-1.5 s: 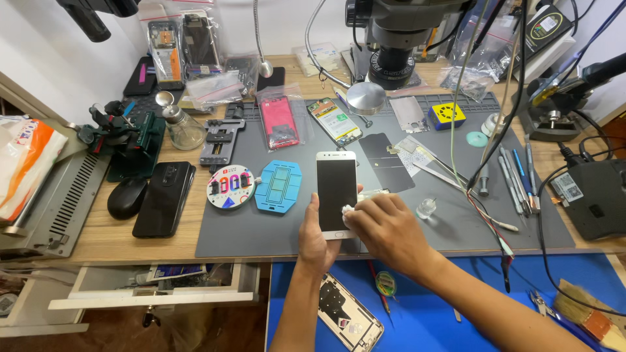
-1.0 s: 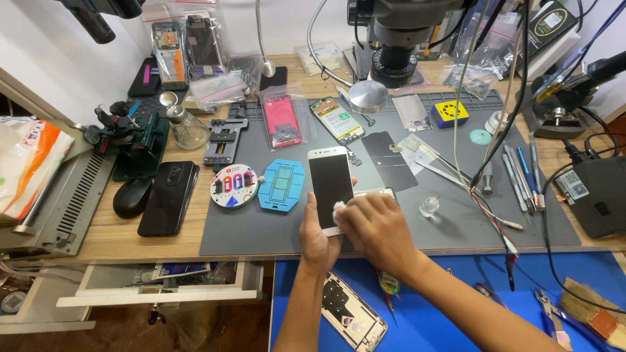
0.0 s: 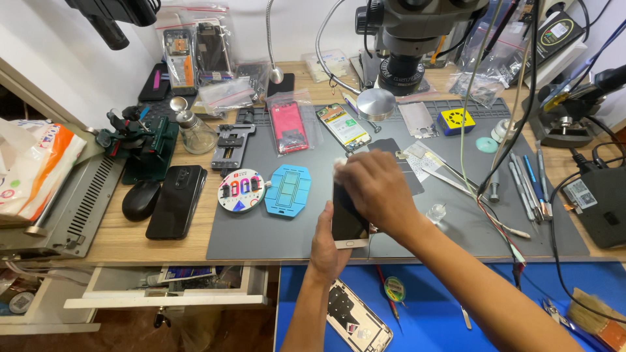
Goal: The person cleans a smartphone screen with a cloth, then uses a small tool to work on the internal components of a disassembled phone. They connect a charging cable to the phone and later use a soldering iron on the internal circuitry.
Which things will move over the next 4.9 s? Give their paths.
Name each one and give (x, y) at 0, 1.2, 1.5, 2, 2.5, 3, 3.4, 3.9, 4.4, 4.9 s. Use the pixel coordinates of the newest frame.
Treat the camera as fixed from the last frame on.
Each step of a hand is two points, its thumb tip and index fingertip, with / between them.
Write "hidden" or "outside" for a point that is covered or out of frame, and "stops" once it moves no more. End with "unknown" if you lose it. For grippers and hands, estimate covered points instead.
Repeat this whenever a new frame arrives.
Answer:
white and gold smartphone with open back: (348, 207) (359, 207) (388, 204) (383, 216) (376, 221) (365, 223) (359, 224) (371, 215) (369, 206) (361, 205)
crumpled white tissue: (339, 167) (416, 339) stops
left hand: (330, 208)/(361, 194) (334, 204)/(374, 197) (378, 218)/(370, 187) (376, 222)/(391, 194) (370, 214)/(375, 189) (349, 214)/(350, 192) (337, 214)/(346, 194) (349, 211)/(365, 197) (356, 213)/(370, 186) (336, 206)/(358, 186)
right hand: (341, 173)/(341, 174) (375, 235)/(368, 220) (397, 237)/(396, 223) (384, 259)/(404, 209) (376, 268)/(406, 214) (370, 272)/(408, 215) (365, 272)/(399, 218) (364, 243)/(408, 202) (379, 239)/(410, 207) (464, 241)/(455, 255)

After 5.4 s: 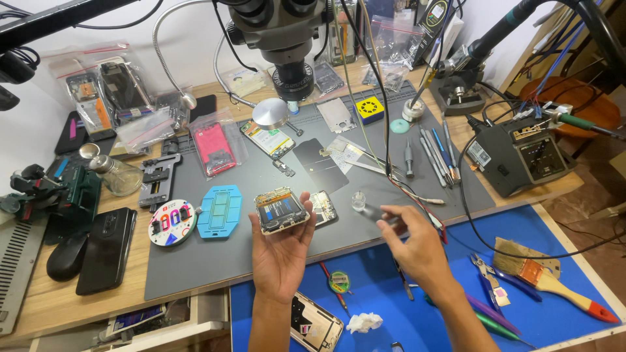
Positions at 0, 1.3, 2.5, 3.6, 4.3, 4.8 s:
white and gold smartphone with open back: (281, 210) (274, 209) (274, 211) (281, 212) (294, 218) (294, 220)
small clear bottle: (359, 201) (336, 226) (309, 207) (345, 205) stops
white charging cable: (435, 201) (435, 201) (435, 201) (426, 201) (380, 253) (337, 251)
left hand: (251, 215)/(284, 195) (257, 218)/(269, 193) (251, 215)/(280, 199) (262, 219)/(277, 194) (272, 227)/(294, 198) (274, 230)/(297, 201)
right hand: (381, 225)/(381, 210) (332, 234)/(332, 214) (324, 216)/(310, 201) (428, 203)/(427, 196) (387, 261)/(372, 230) (345, 255)/(348, 250)

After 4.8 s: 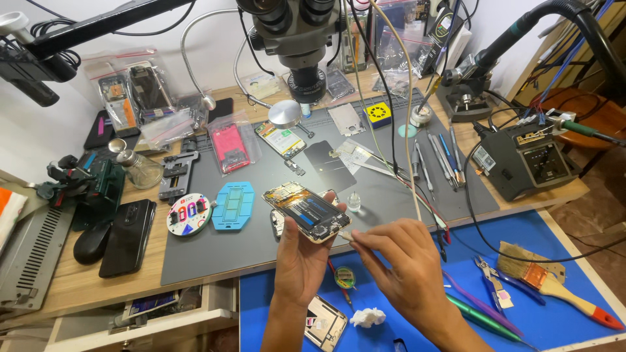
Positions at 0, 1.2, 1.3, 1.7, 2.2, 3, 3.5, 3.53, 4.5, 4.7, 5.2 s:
white and gold smartphone with open back: (306, 211) (295, 212) (293, 211) (293, 212) (293, 212) (294, 213) (303, 211) (305, 211) (364, 185) (356, 202) (324, 228)
white charging cable: (346, 236) (358, 231) (356, 230) (354, 234) (354, 236) (355, 234) (356, 238) (358, 238) (423, 225) (415, 243) (435, 265)
left hand: (288, 218)/(310, 195) (303, 230)/(285, 191) (303, 231)/(285, 192) (305, 232)/(284, 193) (309, 236)/(282, 193) (308, 235)/(282, 192) (323, 230)/(300, 194) (325, 230)/(300, 193) (420, 202)/(346, 179) (403, 221)/(344, 194) (326, 239)/(328, 210)
right hand: (353, 242)/(356, 237) (353, 237)/(354, 224) (351, 238)/(353, 225) (351, 236)/(353, 224) (353, 235)/(354, 227) (353, 236)/(354, 225) (355, 238)/(353, 231) (356, 237)/(354, 231) (410, 216)/(400, 210) (410, 227)/(407, 227) (428, 250)/(413, 235)

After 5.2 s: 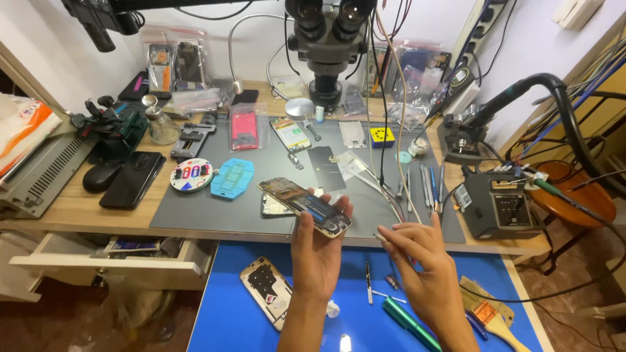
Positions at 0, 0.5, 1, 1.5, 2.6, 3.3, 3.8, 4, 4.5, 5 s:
white and gold smartphone with open back: (305, 206) (309, 211) (299, 210) (261, 219) (311, 256) (295, 239) (287, 233) (281, 230) (286, 229) (296, 205)
crumpled white tissue: (333, 309) (333, 309) (333, 309) (333, 309) (335, 245) (324, 235) (339, 240) (319, 241) (317, 246) (329, 227)
white charging cable: (380, 237) (354, 238) (345, 233) (348, 253) (350, 246) (355, 234) (363, 228) stops
left hand: (304, 214)/(313, 194) (306, 217)/(318, 196) (315, 221)/(304, 196) (271, 231)/(269, 205) (330, 275)/(315, 240) (294, 246)/(306, 224) (281, 234)/(299, 221) (281, 233)/(295, 219) (285, 234)/(299, 220) (302, 211)/(308, 203)
right hand: (387, 247)/(378, 230) (362, 247)/(362, 240) (352, 238)/(351, 235) (360, 257)/(356, 253) (341, 251)/(343, 248) (359, 241)/(360, 232) (350, 247)/(347, 235) (324, 270)/(315, 248) (321, 257)/(320, 251) (333, 235)/(333, 232)

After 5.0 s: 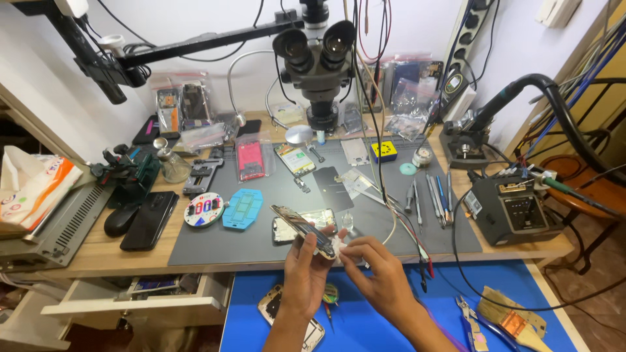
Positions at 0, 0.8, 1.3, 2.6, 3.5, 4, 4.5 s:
white and gold smartphone with open back: (304, 231) (305, 223) (303, 228) (331, 229) (341, 224) (349, 227) (384, 204)
crumpled white tissue: (339, 249) (342, 235) (369, 314) stops
white charging cable: (385, 241) (385, 241) (360, 250) (407, 256) (429, 255) (438, 252) (444, 245)
left hand: (311, 236)/(316, 228) (314, 228)/(313, 218) (289, 226)/(316, 219) (351, 240)/(336, 219) (359, 234)/(341, 213) (374, 239)/(344, 216) (416, 237)/(372, 193)
right hand: (343, 258)/(343, 255) (345, 248)/(345, 241) (383, 263)/(374, 254) (385, 263)/(388, 261) (393, 260)/(396, 253) (396, 265)/(395, 248) (413, 255)/(409, 249)

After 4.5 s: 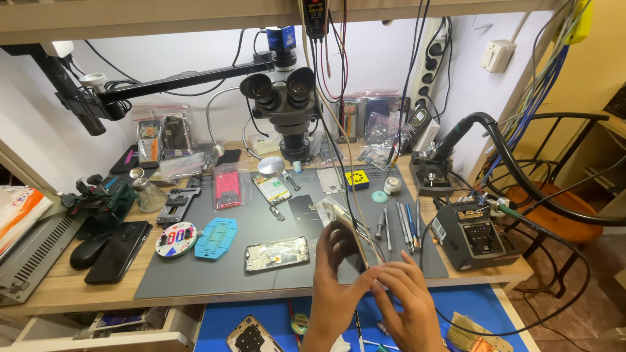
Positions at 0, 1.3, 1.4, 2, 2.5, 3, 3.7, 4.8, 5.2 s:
white and gold smartphone with open back: (346, 235) (361, 237) (360, 237) (343, 235) (340, 240) (336, 236) (324, 273) (331, 278) (326, 275)
white charging cable: (373, 277) (383, 280) (382, 280) (374, 285) (369, 282) (369, 280) (384, 294) (385, 284) (377, 282)
left hand: (376, 266)/(336, 224) (381, 261)/(340, 219) (381, 262)/(338, 220) (373, 259)/(327, 222) (363, 256)/(328, 225) (360, 261)/(329, 224) (339, 303)/(327, 243) (327, 291)/(337, 253) (343, 295)/(330, 248)
right hand: (375, 285)/(371, 279) (376, 283)/(370, 272) (375, 283)/(369, 270) (381, 285)/(363, 273) (366, 289)/(364, 287) (369, 288)/(365, 277) (376, 296)/(380, 289) (394, 292)/(394, 281) (393, 289)/(390, 283)

